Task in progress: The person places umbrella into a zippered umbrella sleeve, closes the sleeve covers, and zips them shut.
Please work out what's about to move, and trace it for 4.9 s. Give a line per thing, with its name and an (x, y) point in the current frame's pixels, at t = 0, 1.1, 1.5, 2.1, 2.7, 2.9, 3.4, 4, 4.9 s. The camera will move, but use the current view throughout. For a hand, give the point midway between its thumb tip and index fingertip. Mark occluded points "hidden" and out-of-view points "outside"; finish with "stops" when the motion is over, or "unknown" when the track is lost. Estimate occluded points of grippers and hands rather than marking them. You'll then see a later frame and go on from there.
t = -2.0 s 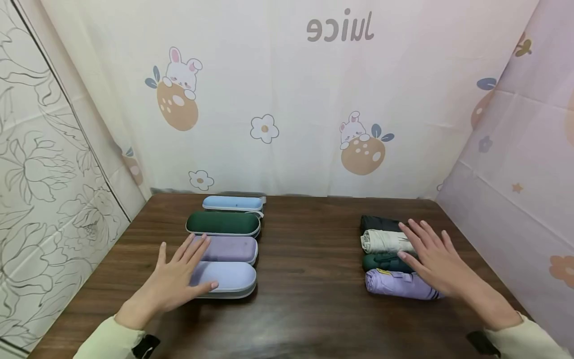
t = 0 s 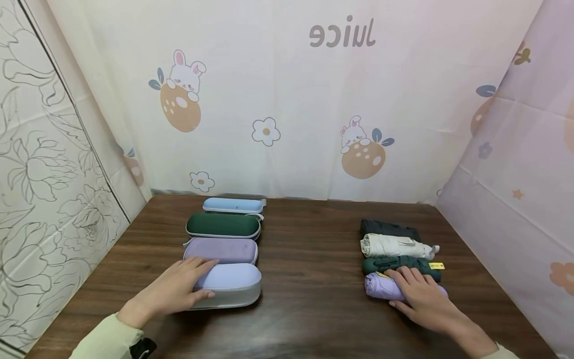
light lavender oval umbrella case: (220, 285) (270, 262) (292, 253) (307, 253) (304, 257) (303, 257) (304, 259) (309, 262) (314, 264)
folded purple umbrella: (404, 288) (404, 288) (404, 288) (404, 288) (406, 289) (406, 289) (400, 287) (370, 273) (339, 272)
left hand: (224, 278) (278, 255) (303, 245) (321, 244) (318, 249) (317, 249) (318, 250) (323, 251) (326, 250)
right hand: (397, 290) (397, 291) (397, 291) (400, 291) (403, 291) (403, 293) (398, 286) (367, 274) (340, 271)

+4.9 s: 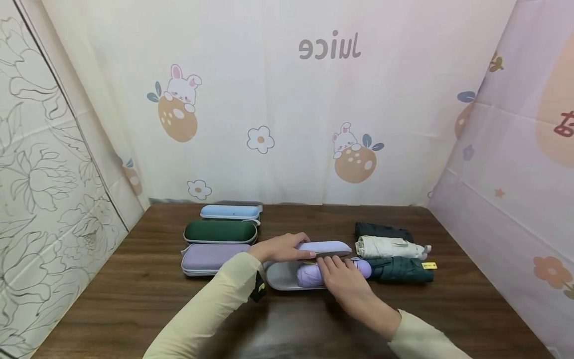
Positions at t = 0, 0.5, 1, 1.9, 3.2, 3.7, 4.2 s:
light lavender oval umbrella case: (309, 265) (312, 268) (312, 269) (314, 275) (318, 279) (313, 282) (308, 282)
folded purple umbrella: (334, 272) (315, 276) (314, 277) (315, 282) hidden hidden hidden
left hand: (321, 251) (326, 253) (327, 255) (331, 269) (326, 282) (321, 285) (315, 285)
right hand: (335, 271) (316, 274) (313, 277) (345, 261) (335, 258) (330, 267) (329, 266)

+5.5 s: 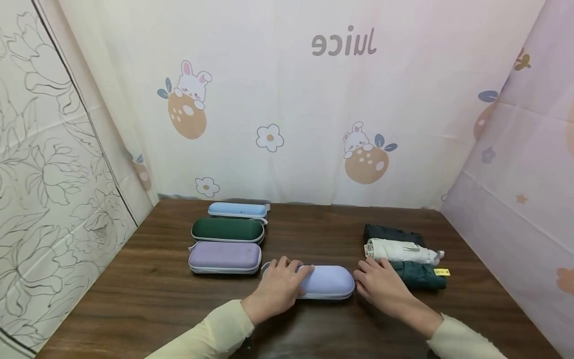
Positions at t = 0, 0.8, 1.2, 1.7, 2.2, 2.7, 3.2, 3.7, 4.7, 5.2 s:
light lavender oval umbrella case: (311, 281) (312, 289) (311, 291) (310, 292) (312, 291) (318, 297) (316, 294) (307, 281) stops
left hand: (317, 279) (317, 287) (321, 285) (319, 289) (320, 287) (321, 293) (320, 291) (317, 284) (317, 281) (295, 279)
right hand: (367, 286) (352, 259) (340, 254) (341, 259) (343, 273) (342, 282) (344, 282) (366, 290) (348, 307) (354, 290)

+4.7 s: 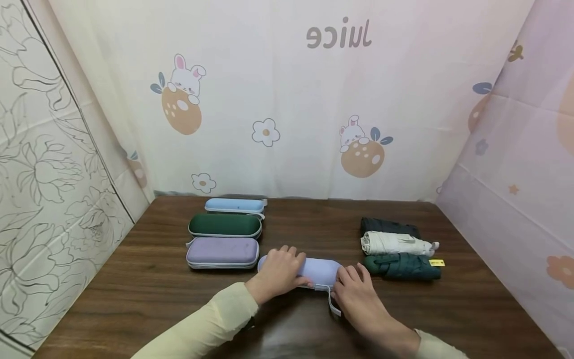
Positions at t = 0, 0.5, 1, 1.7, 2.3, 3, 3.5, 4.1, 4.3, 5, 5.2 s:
light lavender oval umbrella case: (301, 272) (304, 273) (302, 274) (308, 248) (313, 206) (314, 191) (312, 198) (310, 203) stops
left hand: (315, 275) (293, 273) (280, 272) (287, 247) (294, 205) (296, 191) (296, 198) (295, 201) (296, 200) (278, 208) (258, 228)
right hand: (345, 299) (351, 282) (347, 280) (351, 250) (353, 209) (352, 190) (349, 196) (345, 204) (346, 201) (353, 197) (356, 211)

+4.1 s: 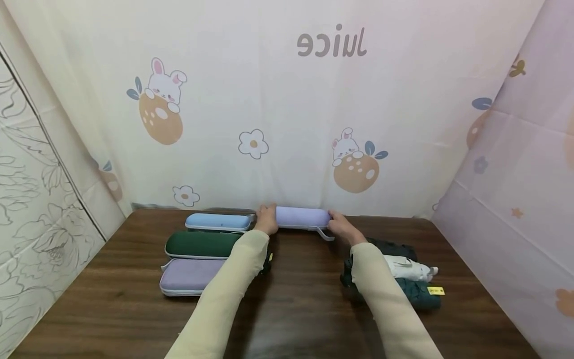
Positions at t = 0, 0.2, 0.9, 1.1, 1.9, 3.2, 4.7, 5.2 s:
mauve rectangular umbrella case: (199, 277) (199, 277) (199, 277) (199, 277) (200, 280) (215, 288) (282, 283) (282, 283)
left hand: (284, 216) (285, 215) (264, 226) (241, 249) (207, 282) (223, 279) (292, 265) (293, 265)
right hand: (338, 220) (339, 217) (346, 214) (349, 231) (406, 297) stops

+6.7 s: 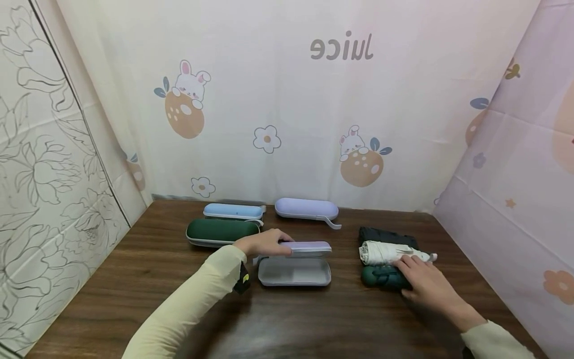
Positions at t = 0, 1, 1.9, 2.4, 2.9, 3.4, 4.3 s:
mauve rectangular umbrella case: (294, 263) (298, 265) (309, 267) (311, 268) (310, 267) (309, 268) (309, 273)
folded dark green umbrella: (399, 277) (369, 269) (329, 271) (312, 276) (310, 274) (308, 275) (309, 280)
left hand: (304, 249) (305, 251) (318, 251) (320, 251) (319, 250) (318, 251) (320, 264)
right hand: (407, 280) (376, 269) (339, 272) (322, 276) (318, 276) (318, 278) (348, 259)

